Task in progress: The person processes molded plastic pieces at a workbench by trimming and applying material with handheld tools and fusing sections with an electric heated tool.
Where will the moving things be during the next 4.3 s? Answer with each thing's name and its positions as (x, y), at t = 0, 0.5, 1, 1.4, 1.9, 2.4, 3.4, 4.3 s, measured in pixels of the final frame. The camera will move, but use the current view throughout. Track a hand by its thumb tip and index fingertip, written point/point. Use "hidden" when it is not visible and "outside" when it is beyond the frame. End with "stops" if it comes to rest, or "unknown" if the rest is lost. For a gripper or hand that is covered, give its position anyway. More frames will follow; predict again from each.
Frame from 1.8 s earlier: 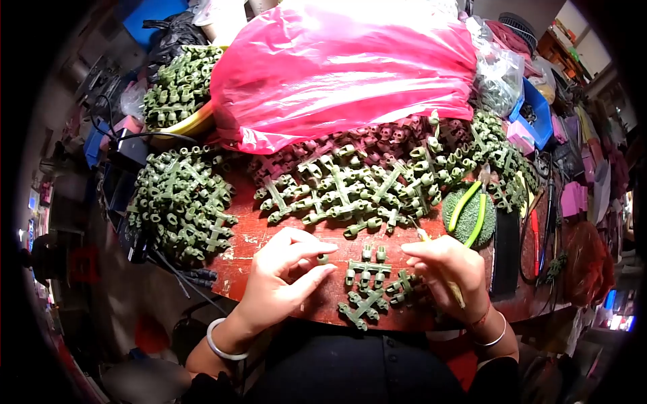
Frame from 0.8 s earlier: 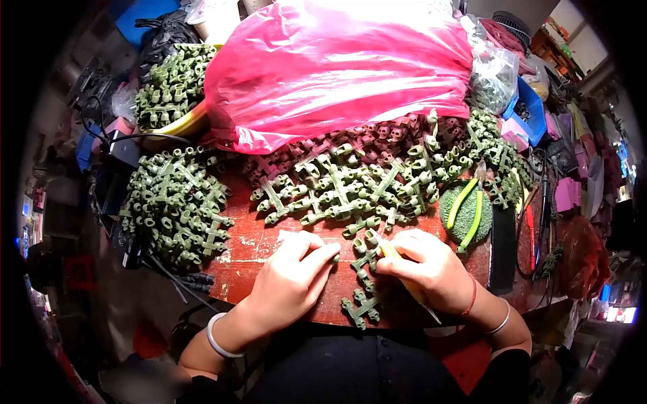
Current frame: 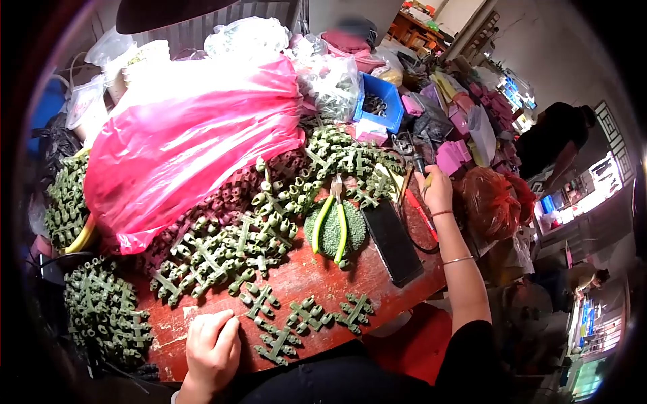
yellow double-ended carving tool: (428, 182) (431, 241) (424, 252) (425, 263) (360, 300) (343, 309) stops
black electric soldering iron: (420, 167) (404, 213) (399, 224) (392, 243) (291, 295) (275, 303) (279, 302) (280, 300)
left hand: (231, 330)/(234, 320) (229, 328)/(232, 322) (231, 327)/(232, 319) (230, 328)/(230, 320) (244, 327)/(244, 319) stops
right hand: (417, 172)/(427, 169) (412, 223)/(418, 212) (405, 238)/(411, 226) (404, 244)/(406, 230) (334, 302)/(333, 280) (319, 313)/(316, 295) stops

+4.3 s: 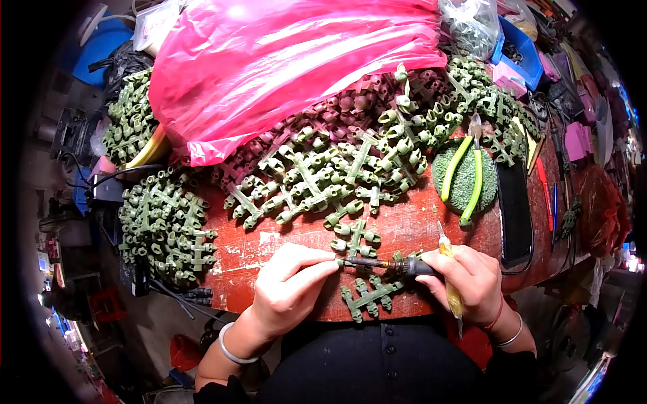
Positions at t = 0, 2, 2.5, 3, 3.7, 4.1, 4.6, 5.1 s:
yellow double-ended carving tool: (451, 280) (455, 279) (455, 279) (455, 280) (537, 250) (531, 252) (517, 271) (462, 280)
black electric soldering iron: (405, 266) (410, 265) (408, 265) (409, 266) (525, 202) (517, 200) (492, 239) (419, 263)
left hand: (324, 269)/(334, 262) (331, 271)/(339, 266) (335, 274)/(342, 267) (338, 274)/(343, 266) (312, 266)/(310, 261) (297, 260)/(288, 277) (310, 265)/(300, 287) (314, 265)/(302, 288)
right hand: (421, 277)/(431, 257) (425, 277)/(435, 255) (424, 277)/(434, 254) (424, 277)/(434, 254) (525, 223)/(539, 207) (521, 224)/(533, 210) (490, 251)/(504, 231) (431, 277)/(439, 253)

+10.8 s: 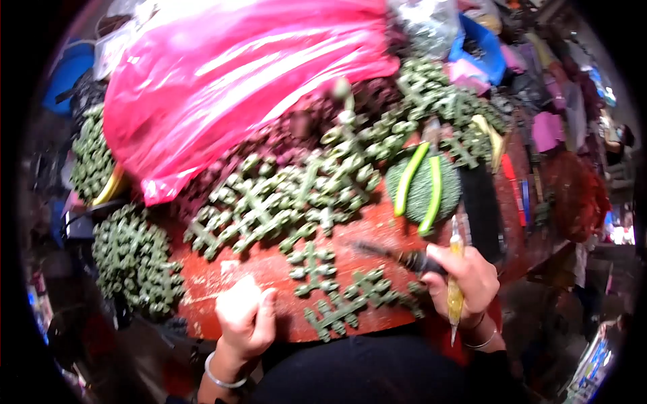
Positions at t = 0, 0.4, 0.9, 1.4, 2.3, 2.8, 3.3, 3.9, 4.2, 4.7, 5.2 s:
yellow double-ended carving tool: (455, 280) (497, 248) (501, 248) (428, 294) (422, 294) hidden hidden (430, 289) (436, 286) (531, 190) (521, 150)
black electric soldering iron: (416, 261) (482, 200) (485, 196) (379, 279) (371, 283) hidden hidden (381, 276) (387, 272) (523, 147) (513, 120)
green molded ring tree: (334, 315) (334, 315) (334, 315) (334, 315) (334, 315) (334, 315) (334, 315) (334, 315) (341, 316) (325, 336) (270, 232)
left hand: (269, 288)/(263, 310) (273, 291)/(263, 312) (275, 290)/(263, 311) (278, 291)/(268, 308) (279, 290)/(269, 307) (275, 289)/(267, 308) (275, 290)/(268, 308) (312, 331)/(277, 330) (309, 329)/(327, 320) (306, 343)/(306, 338) (245, 234)/(248, 221)
right hand: (422, 271)/(434, 246) (490, 219)/(498, 203) (493, 219)/(501, 203) (391, 288)/(402, 267) (388, 293)/(395, 272) unknown

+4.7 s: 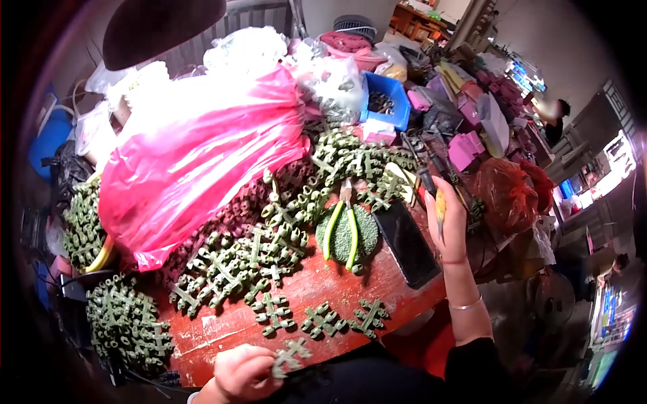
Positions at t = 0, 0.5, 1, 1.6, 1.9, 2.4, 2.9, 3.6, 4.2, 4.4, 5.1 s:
yellow double-ended carving tool: (441, 208) (437, 177) (438, 187) (335, 231) (307, 236) (309, 247) (323, 256) (320, 274) (328, 276) (333, 257) (325, 255)
black electric soldering iron: (426, 177) (424, 155) (416, 154) (421, 161) stops
green molded ring tree: (290, 357) (234, 283) (240, 280) (245, 265) (239, 268) (239, 274) (260, 272) (258, 268) (255, 279) stops
left hand: (278, 367)/(275, 359) (217, 285)/(218, 277) (235, 290)/(234, 261) (234, 275)/(238, 247) (212, 239)/(225, 251) (253, 265)/(248, 249) (261, 274)/(262, 254) (257, 269)/(251, 256) (260, 282)/(271, 261) (263, 288)/(275, 264) (263, 281)/(270, 257)
right hand: (431, 193)/(434, 178) (426, 169)/(432, 160) (428, 173)/(429, 160) (308, 224)/(296, 207) (284, 250)/(284, 217) (297, 254)/(292, 240) (299, 279)/(284, 239) (292, 280)/(275, 259) (291, 288)/(286, 270) (294, 263)/(289, 245) (295, 261)/(292, 249)

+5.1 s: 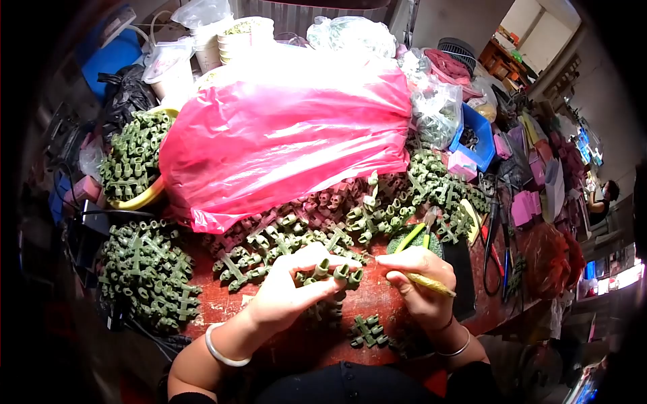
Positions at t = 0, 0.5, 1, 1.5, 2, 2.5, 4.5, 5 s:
yellow double-ended carving tool: (417, 278) (412, 296) (426, 289) (495, 243) (510, 238) (483, 299) (440, 309) (439, 309)
black electric soldering iron: (494, 210) (494, 210) (494, 210) (494, 210) (509, 210) (466, 264) (410, 283) (410, 283)
green molded ring tree: (332, 278) (335, 279) (329, 276) (322, 261) (321, 260) (331, 270) (341, 278) (340, 278)
left hand: (342, 285)/(355, 262) (332, 284)/(343, 266) (340, 282)/(351, 264) (331, 260)/(330, 249) (332, 264)/(337, 253) (336, 277)/(341, 264) (329, 293)/(341, 267) (329, 292)/(341, 266)
right hand: (386, 276)/(383, 262) (376, 287)/(373, 273) (380, 283)/(381, 270) (483, 215)/(486, 209) (504, 221)/(512, 215) (471, 276)/(479, 266) (415, 295)/(422, 282) (414, 295)/(421, 282)

